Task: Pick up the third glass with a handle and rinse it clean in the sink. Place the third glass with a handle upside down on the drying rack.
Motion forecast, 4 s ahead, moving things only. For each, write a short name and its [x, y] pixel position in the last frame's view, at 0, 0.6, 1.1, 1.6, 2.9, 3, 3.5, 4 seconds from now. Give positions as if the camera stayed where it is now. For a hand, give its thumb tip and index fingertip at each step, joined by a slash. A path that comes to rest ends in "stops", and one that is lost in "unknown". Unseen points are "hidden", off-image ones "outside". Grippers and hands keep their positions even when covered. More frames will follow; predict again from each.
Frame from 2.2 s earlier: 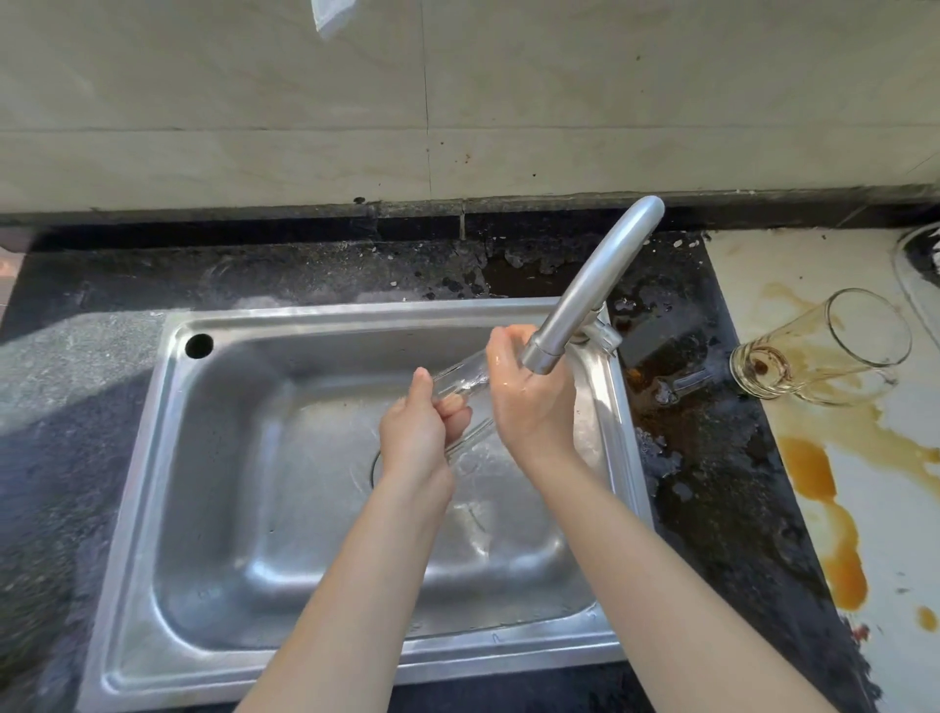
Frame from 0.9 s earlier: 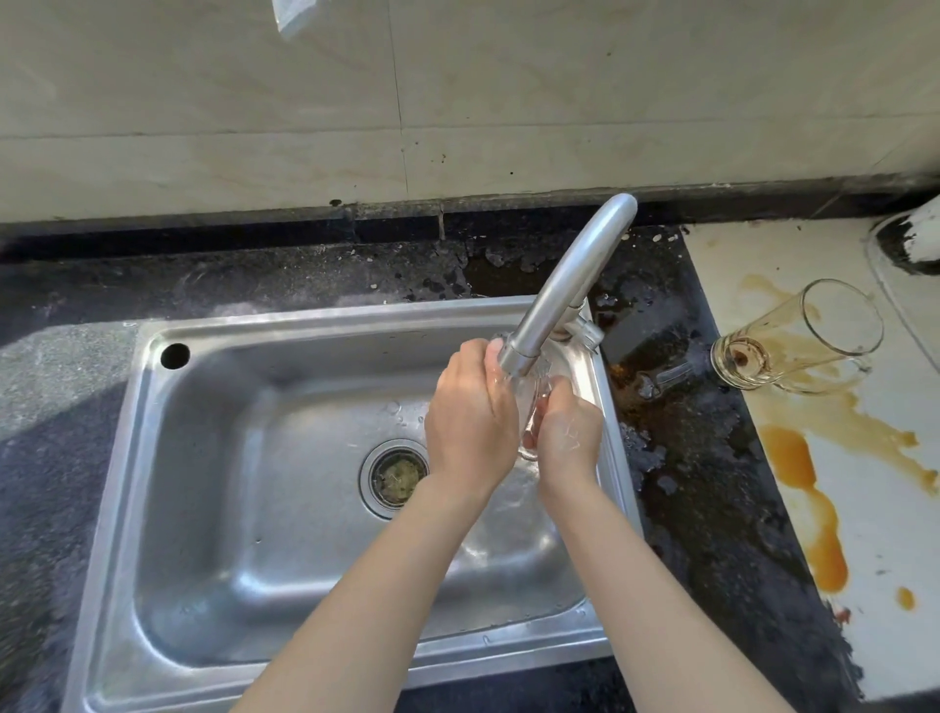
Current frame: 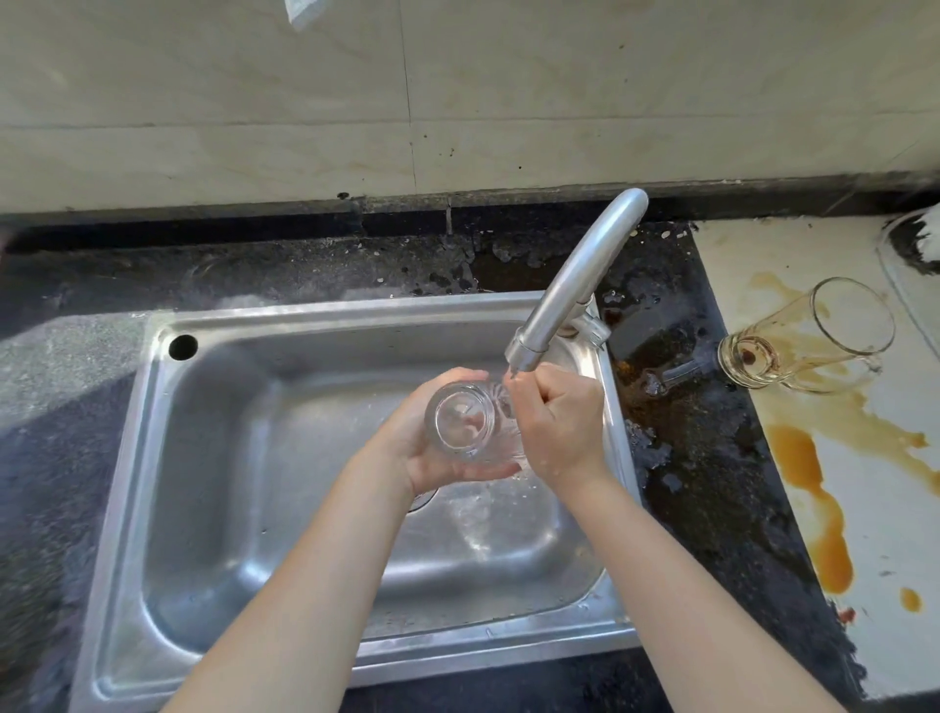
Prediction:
ribbed glass mug: [473, 420] [491, 424] [501, 436] [496, 454] [525, 473] [527, 470] [527, 602] outside
metal tap handle: [592, 328] [592, 328] [601, 332] [598, 326] [603, 343] stops
left hand: [495, 379]/[512, 397] [503, 386]/[461, 385] [538, 456]/[483, 378] [538, 450]/[479, 393] [537, 467]/[517, 446] [496, 459]/[508, 455] [513, 549]/[543, 520] outside
right hand: [517, 363]/[534, 416] [530, 383]/[502, 399] [587, 344]/[608, 312] [603, 311]/[595, 322] [549, 491]/[547, 458] [563, 481]/[562, 441] [512, 620]/[585, 516] outside

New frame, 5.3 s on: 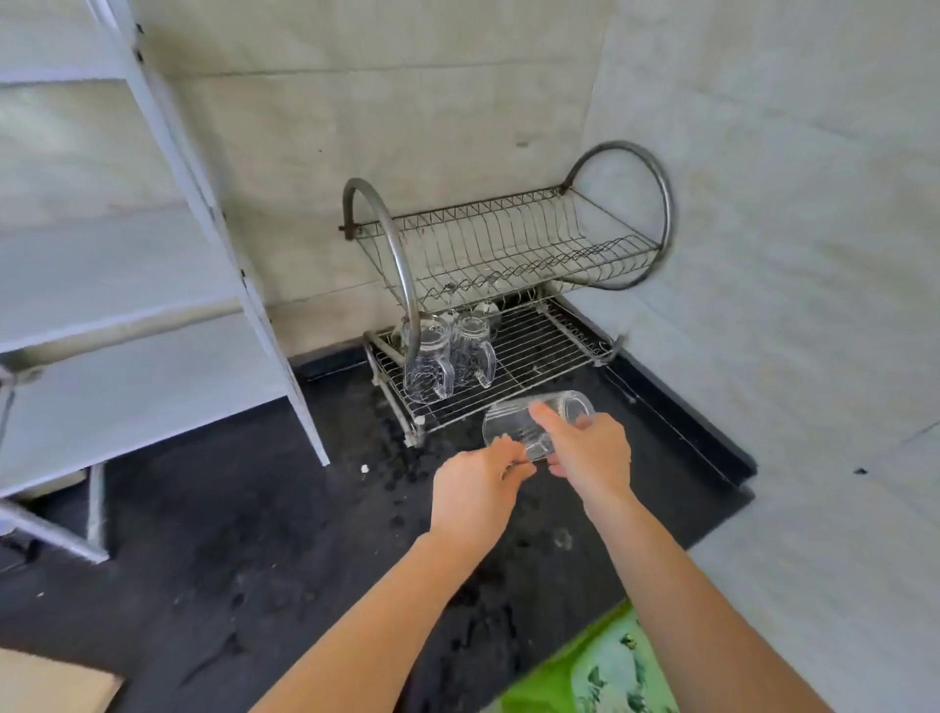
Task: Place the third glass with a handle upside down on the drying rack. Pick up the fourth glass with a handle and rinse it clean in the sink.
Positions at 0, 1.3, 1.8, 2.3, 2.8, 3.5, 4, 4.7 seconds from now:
ribbed glass mug: [536, 423] [514, 336] [518, 334] [518, 334] hidden hidden hidden hidden
left hand: [530, 459]/[522, 457] [422, 401]/[419, 403] [422, 403]/[417, 406] [315, 504]/[327, 496] outside unknown
right hand: [532, 400]/[558, 428] [493, 329]/[517, 315] [518, 339]/[530, 329] [441, 442]/[440, 427] outside unknown

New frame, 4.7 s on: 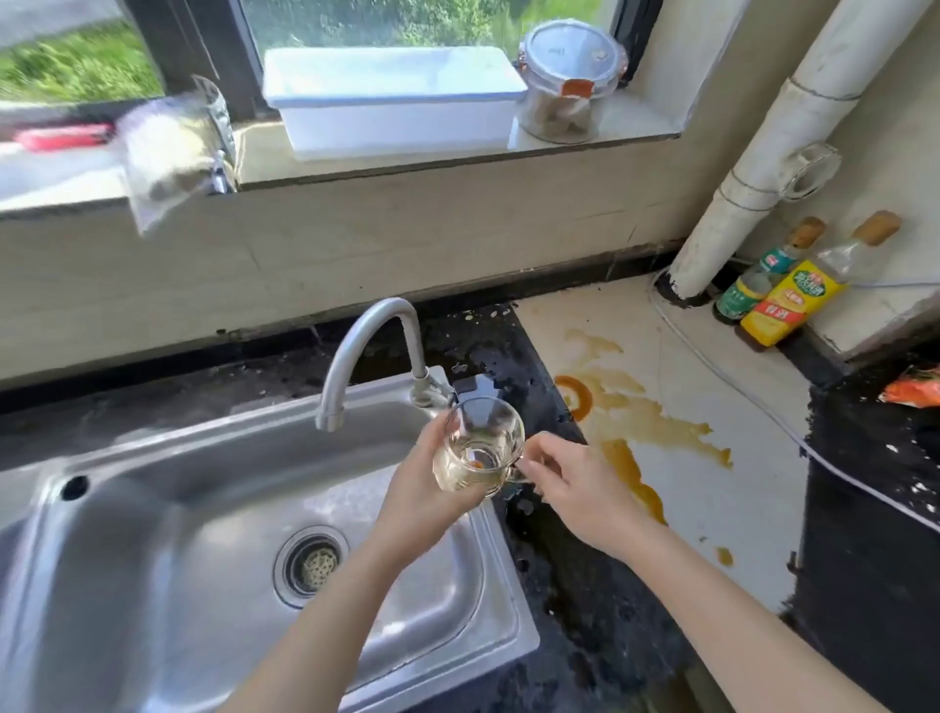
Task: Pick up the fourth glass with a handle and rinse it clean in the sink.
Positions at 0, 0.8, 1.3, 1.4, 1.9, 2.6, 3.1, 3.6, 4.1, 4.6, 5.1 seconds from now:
tall smooth glass mug: [479, 447] [358, 500] [353, 487] [352, 485] [357, 485] [358, 486] [365, 515] [361, 513] [374, 478] [369, 483] [349, 502]
left hand: [496, 482]/[467, 405] [359, 540]/[335, 496] [355, 519]/[326, 483] [355, 517]/[326, 480] [352, 526]/[337, 478] [351, 524]/[354, 465] [359, 539]/[361, 494] [345, 471]/[373, 501] [342, 451]/[351, 446] [370, 452]/[364, 447] [339, 466]/[357, 476]
right hand: [519, 459]/[522, 471] [427, 396]/[441, 393] [442, 400]/[434, 400] [441, 401]/[431, 400] [375, 487]/[379, 493] [374, 477]/[399, 487] [376, 487]/[397, 502] [378, 461]/[379, 490] [402, 438]/[395, 463] [404, 442]/[391, 472] [367, 455]/[379, 483]

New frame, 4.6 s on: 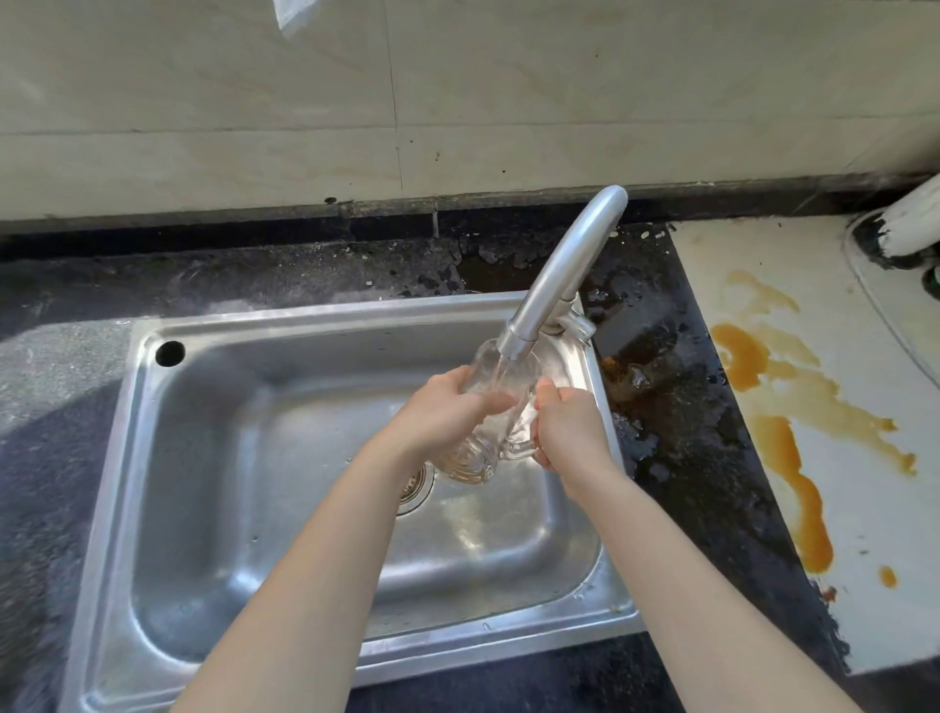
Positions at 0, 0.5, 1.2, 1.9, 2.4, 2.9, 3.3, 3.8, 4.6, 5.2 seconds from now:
tall smooth glass mug: [488, 412] [468, 430] [486, 449] [480, 396] [494, 402] [469, 382] [477, 410] [476, 405] [442, 380] [462, 387]
left hand: [522, 385]/[496, 373] [488, 396]/[488, 405] [502, 458]/[492, 417] [479, 454]/[482, 365] [492, 425]/[498, 351] [469, 412]/[474, 345] [501, 406]/[489, 379] [479, 354]/[508, 388] [456, 335]/[477, 365] [421, 317]/[427, 342]
right hand: [546, 376]/[529, 409] [513, 387]/[518, 420] [525, 423]/[526, 440] [524, 415]/[524, 418] [542, 413]/[540, 410] [520, 352]/[519, 366] [515, 358]/[517, 390] [485, 335]/[493, 357] [479, 330]/[469, 350] [471, 359]/[446, 379]

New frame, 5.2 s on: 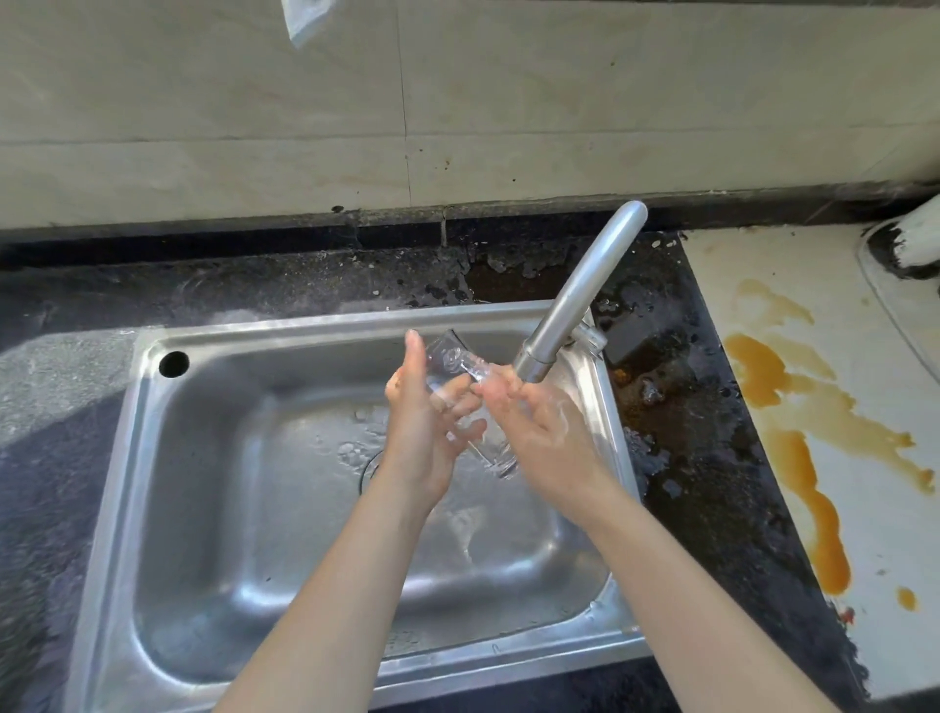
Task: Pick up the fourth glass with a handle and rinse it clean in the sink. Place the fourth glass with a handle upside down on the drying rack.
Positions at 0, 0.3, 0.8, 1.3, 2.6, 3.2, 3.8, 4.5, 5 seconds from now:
tall smooth glass mug: [473, 404] [511, 449] [498, 443] [507, 500] [495, 429] [514, 477] [571, 602] outside hidden
left hand: [431, 333]/[435, 355] [512, 363]/[509, 373] [549, 458]/[498, 387] [526, 418]/[511, 428] [439, 404]/[501, 425] [437, 443]/[459, 433] [532, 543]/[553, 529] outside unknown
right hand: [484, 377]/[458, 397] [528, 440]/[509, 455] [548, 492]/[532, 471] [577, 354]/[596, 322] [507, 445]/[536, 383] [513, 497]/[550, 406] [554, 625]/[614, 558] outside unknown

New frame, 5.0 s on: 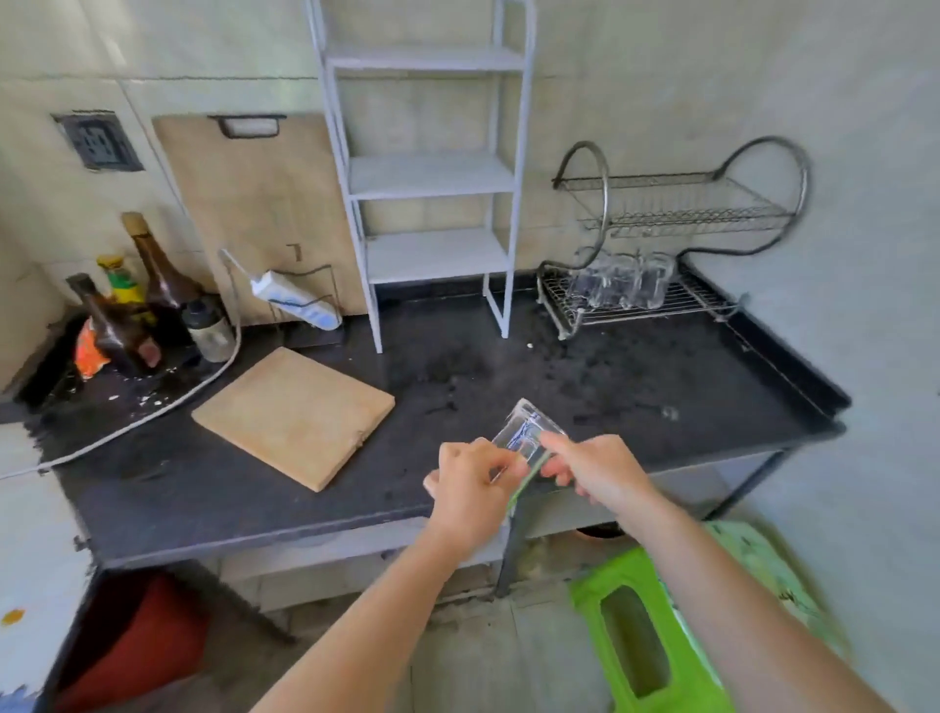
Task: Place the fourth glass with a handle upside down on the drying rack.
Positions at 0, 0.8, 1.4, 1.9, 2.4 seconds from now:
tall smooth glass mug: [517, 448] [658, 328] [716, 263] [699, 259] [698, 259]
left hand: [524, 459]/[521, 478] [625, 343]/[627, 340] [587, 304]/[570, 305] [592, 319]/[567, 302] [596, 320]/[567, 301]
right hand: [543, 436]/[543, 472] [667, 318]/[669, 336] [721, 263]/[737, 274] [705, 261]/[712, 274] [703, 264]/[713, 272]

